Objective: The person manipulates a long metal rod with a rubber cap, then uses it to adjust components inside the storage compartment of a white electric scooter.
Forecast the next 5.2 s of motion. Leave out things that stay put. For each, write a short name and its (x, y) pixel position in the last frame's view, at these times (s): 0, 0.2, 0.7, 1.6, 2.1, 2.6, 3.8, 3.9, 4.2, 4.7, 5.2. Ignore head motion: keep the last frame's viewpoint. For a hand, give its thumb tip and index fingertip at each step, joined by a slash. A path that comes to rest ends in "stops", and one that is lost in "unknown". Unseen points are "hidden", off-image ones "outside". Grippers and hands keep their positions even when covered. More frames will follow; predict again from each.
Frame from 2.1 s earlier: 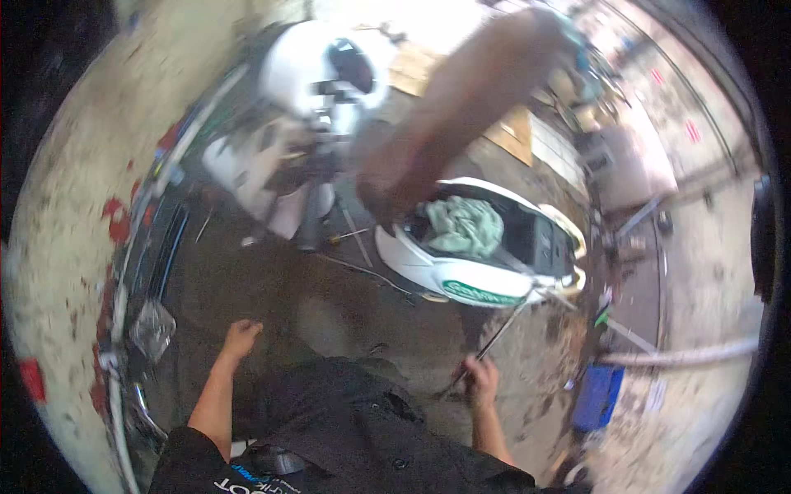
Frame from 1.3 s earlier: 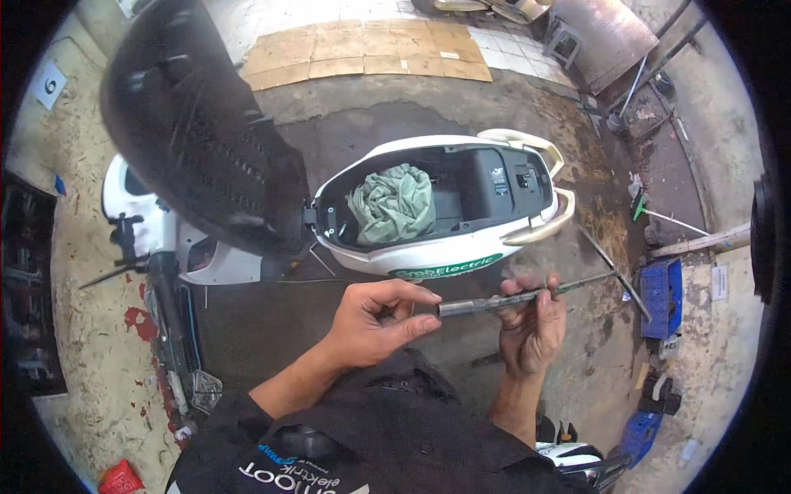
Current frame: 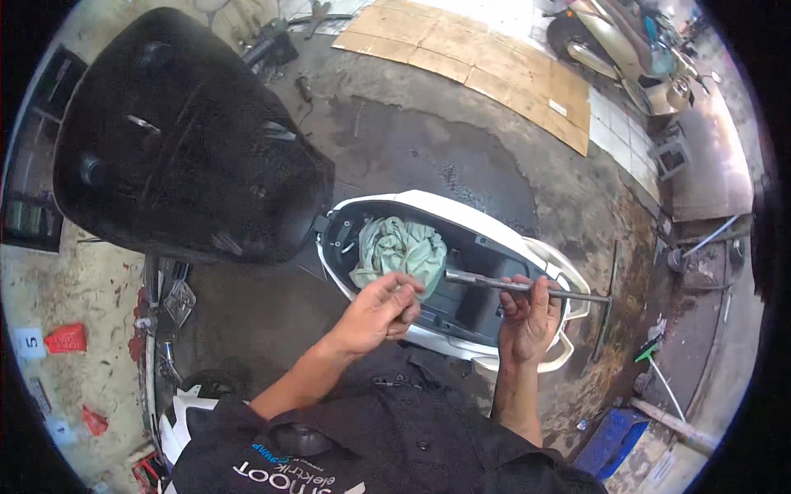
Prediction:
metal T-handle socket wrench: (534, 289) (515, 280) (487, 293) (491, 314) (478, 306) (471, 297) (531, 380) (542, 381) (564, 360) (557, 319) (567, 309)
left hand: (409, 291)/(422, 293) (380, 268)/(402, 280) (354, 249)/(366, 245) (386, 234)/(399, 233) (371, 235)/(382, 231) (368, 235)/(377, 231) (493, 312)/(493, 313) (518, 316)/(517, 317) (538, 313)/(537, 305) (537, 321)/(540, 303) (566, 311)/(565, 299)
right hand: (546, 281)/(538, 282) (526, 270)/(519, 274) (502, 279)/(496, 286) (488, 301)/(497, 306) (470, 298)/(484, 296) (468, 290)/(479, 288) (528, 369)/(531, 365) (544, 371)/(547, 368) (565, 349)/(567, 347) (555, 314)/(556, 313) (552, 303)/(557, 299)

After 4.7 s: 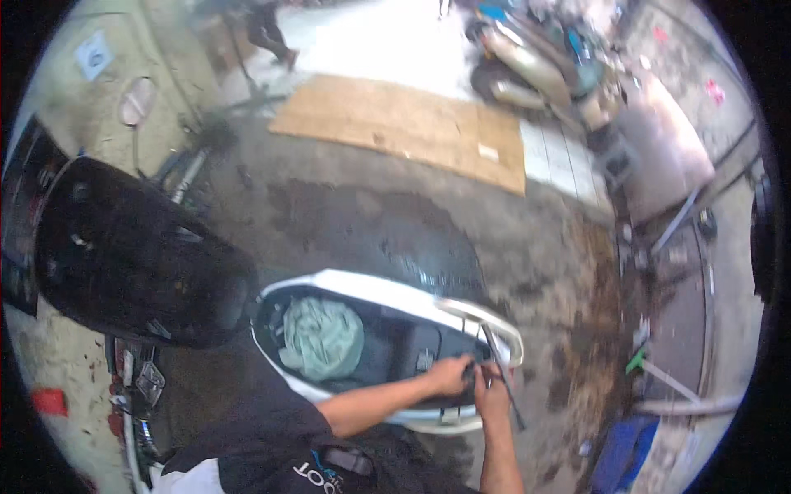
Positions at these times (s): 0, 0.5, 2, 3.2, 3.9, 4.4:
left hand: (468, 379)/(470, 360) (486, 367)/(484, 354) (499, 393)/(506, 346) (489, 399)/(489, 391) (492, 321)/(494, 338) (484, 320)/(481, 314)
right hand: (478, 371)/(482, 369) (473, 360)/(480, 355) (479, 360)/(484, 355) (475, 355)/(480, 360) (543, 370)/(548, 344) (473, 394)/(490, 371)

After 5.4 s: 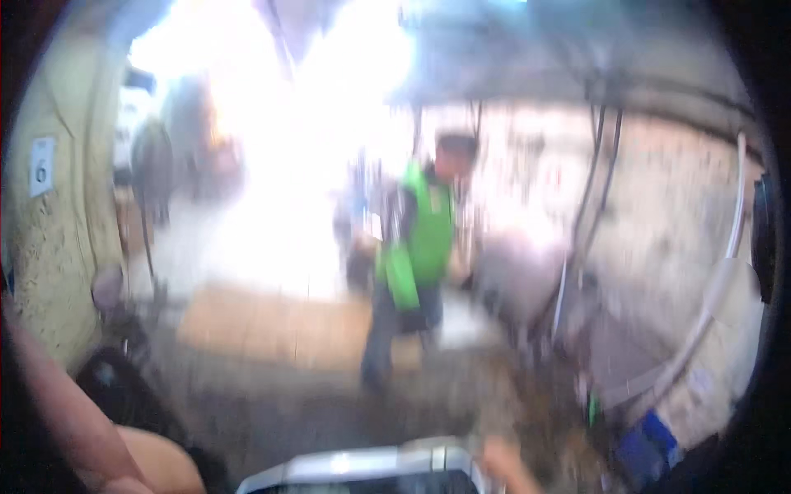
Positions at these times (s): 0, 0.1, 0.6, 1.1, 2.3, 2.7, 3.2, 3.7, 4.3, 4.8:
metal T-handle socket wrench: hidden hidden (475, 457) (475, 460) (470, 459) (461, 460) (453, 478) (463, 458) (470, 462) (469, 461)
left hand: (294, 485)/(291, 434) (266, 463)/(252, 409) (119, 373)/(82, 326) (297, 450)/(288, 433) outside outside outside outside outside outside
right hand: (471, 458)/(482, 451) (469, 463)/(480, 456) (476, 446)/(487, 437) (469, 453)/(469, 461) (477, 447)/(476, 431) (469, 462)/(474, 449) (459, 475)/(464, 465) (462, 460)/(466, 458) (472, 441)/(468, 456) (488, 437)/(480, 449)

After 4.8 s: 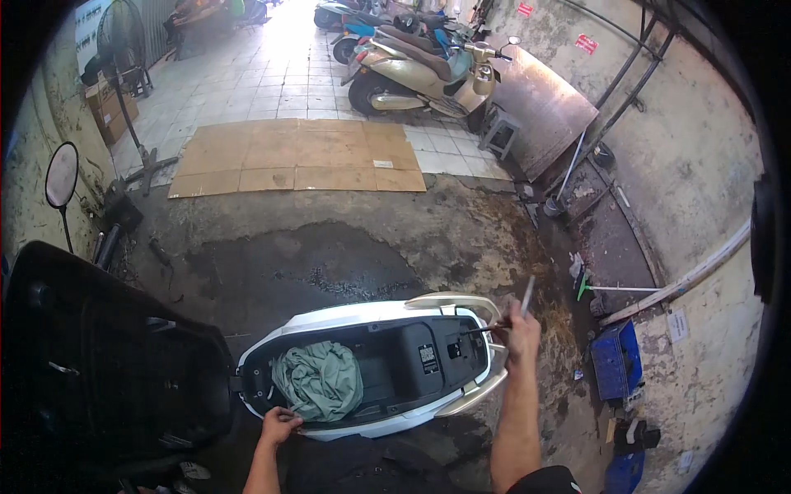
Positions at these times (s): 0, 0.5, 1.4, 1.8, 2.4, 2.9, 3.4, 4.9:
metal T-handle socket wrench: (492, 327) (471, 384) (416, 399) (449, 408) (514, 399) (505, 378) (505, 363) (490, 359)
left hand: (299, 417)/(296, 416) (341, 376)/(345, 379) (335, 370)/(343, 372) (362, 390)/(367, 393) (466, 373)/(466, 364) (467, 381)/(459, 364) (380, 402)/(372, 389) (377, 396)/(371, 384)
right hand: (517, 302)/(504, 314) (499, 402)/(501, 400) (491, 407)/(473, 405) (458, 409)/(457, 398) (513, 399)/(518, 396) (498, 372)/(501, 368) (490, 358)/(491, 352) (473, 361)/(477, 354)

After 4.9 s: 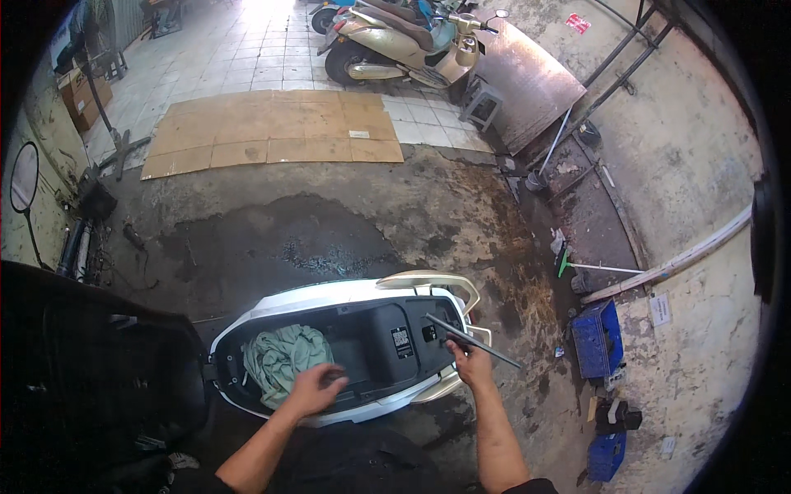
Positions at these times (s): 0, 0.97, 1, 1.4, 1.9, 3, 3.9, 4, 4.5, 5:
metal T-handle socket wrench: (465, 342) (453, 338) (448, 339) (473, 332) (489, 323) (464, 343) (466, 332) (457, 333) (447, 347) (456, 316)
left hand: (345, 383)/(339, 370) (495, 337)/(471, 315) (483, 336)/(468, 316) (507, 322)/(501, 332) (492, 344)/(472, 328) (515, 368)/(506, 365) (443, 349)/(442, 346) (415, 316)/(417, 313) (492, 359)/(484, 349) (458, 334)/(455, 318)
right hand: (447, 344)/(451, 336) (440, 343)/(436, 332) (438, 341)/(433, 333) (467, 327)/(450, 306) (479, 280)/(473, 293) (485, 292)/(470, 281) (489, 296)/(491, 303) (491, 338)/(494, 341) (468, 339)/(454, 316) (449, 327)/(446, 321)

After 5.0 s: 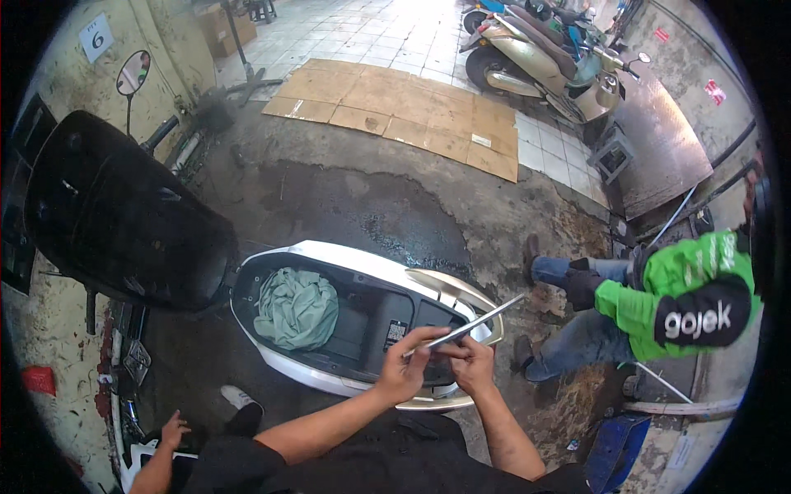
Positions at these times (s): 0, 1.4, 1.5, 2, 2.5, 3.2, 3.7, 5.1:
metal T-handle socket wrench: (452, 338) (451, 364) (449, 367) (481, 361) (333, 375) (287, 390) (334, 420) (343, 453)
left hand: (428, 351)/(442, 335) (474, 332)/(464, 361) (469, 337)/(462, 366) (502, 349)/(488, 372) (334, 380)/(339, 372) (243, 386)/(242, 372) (228, 343)/(220, 336) (253, 351)/(252, 351)
right hand: (448, 349)/(448, 342) (436, 373)/(445, 363) (431, 369)/(439, 353) (449, 365)/(453, 349) (348, 395)/(339, 366) (273, 387)/(287, 385) (330, 425)/(345, 429) (343, 458)/(349, 457)

